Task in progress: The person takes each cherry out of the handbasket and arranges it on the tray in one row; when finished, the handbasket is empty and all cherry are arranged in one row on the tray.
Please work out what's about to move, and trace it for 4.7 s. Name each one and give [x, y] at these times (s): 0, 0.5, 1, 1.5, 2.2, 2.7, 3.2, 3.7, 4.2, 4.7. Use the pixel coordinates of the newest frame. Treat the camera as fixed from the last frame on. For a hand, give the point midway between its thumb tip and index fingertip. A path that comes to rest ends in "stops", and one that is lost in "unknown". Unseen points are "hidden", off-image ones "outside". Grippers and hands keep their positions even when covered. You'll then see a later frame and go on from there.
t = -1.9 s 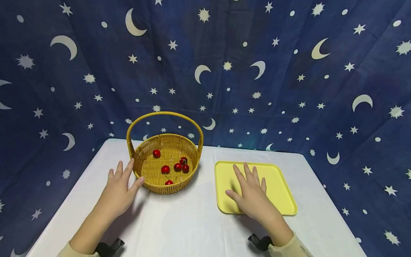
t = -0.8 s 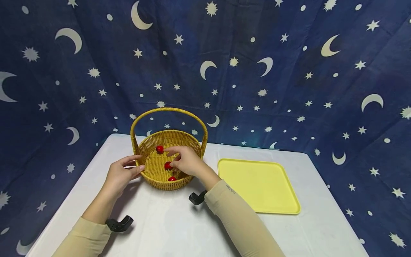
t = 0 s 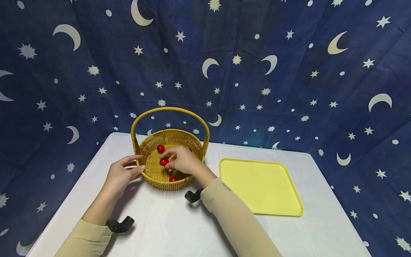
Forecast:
red cherry: [164, 162] [205, 163] [227, 169] stops
red cherry: [173, 179] [173, 179] [173, 179] [173, 179] [173, 179] [173, 179] [173, 179] [173, 179] [172, 178] [176, 158]
right hand: [164, 164] [205, 165] [227, 171] [225, 170] [227, 169] [227, 169] [203, 167] [170, 172] [171, 181] [173, 161]

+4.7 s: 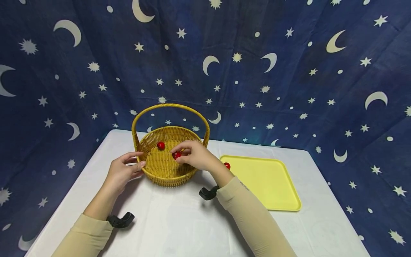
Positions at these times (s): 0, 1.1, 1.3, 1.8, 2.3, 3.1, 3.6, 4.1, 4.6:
red cherry: [177, 155] [237, 166] stops
dark red cherry: [186, 162] [186, 162] [186, 162] [186, 162] [186, 162] [186, 162] [184, 162] [178, 164] [183, 157]
right hand: [174, 158] [236, 167] [235, 167] [236, 167] [236, 160] [183, 154] [185, 162] [178, 167] [182, 160]

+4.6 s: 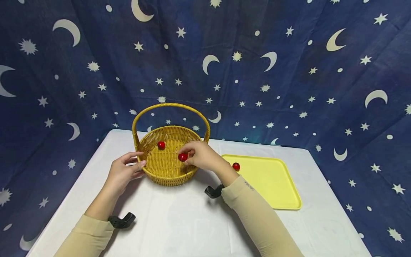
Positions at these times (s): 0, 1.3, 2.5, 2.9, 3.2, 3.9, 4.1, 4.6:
dark red cherry: [183, 156] [246, 168] stops
red cherry: [184, 154] [184, 154] [184, 154] [184, 154] [183, 153] [173, 156] [182, 156] [242, 159]
right hand: [182, 160] [245, 170] [194, 163] [180, 153] [181, 152] [172, 159] [182, 159] [241, 161]

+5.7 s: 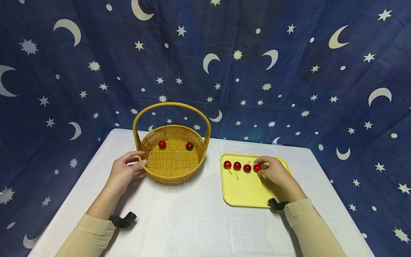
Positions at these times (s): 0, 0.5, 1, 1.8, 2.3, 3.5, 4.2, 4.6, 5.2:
dark red cherry: [189, 146] [189, 146] [189, 146] [189, 146] [188, 145] [200, 154] [267, 165] [268, 168] [267, 169]
right hand: [259, 169] [260, 167] [238, 166] [181, 145] [183, 144] [198, 156] [267, 166] [269, 171] [268, 172]

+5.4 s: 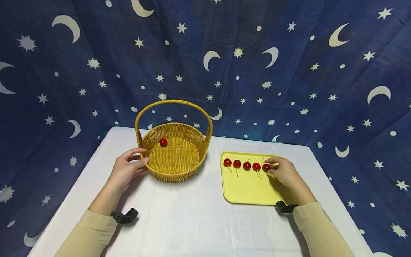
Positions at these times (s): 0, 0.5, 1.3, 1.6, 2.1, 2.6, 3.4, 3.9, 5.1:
red cherry: [164, 142] [164, 142] [164, 142] [164, 142] [164, 142] [162, 148] [158, 141] [188, 145] [276, 170]
right hand: [268, 167] [249, 158] [174, 139] [168, 135] [163, 141] [163, 150] [157, 142] [188, 147] [278, 169]

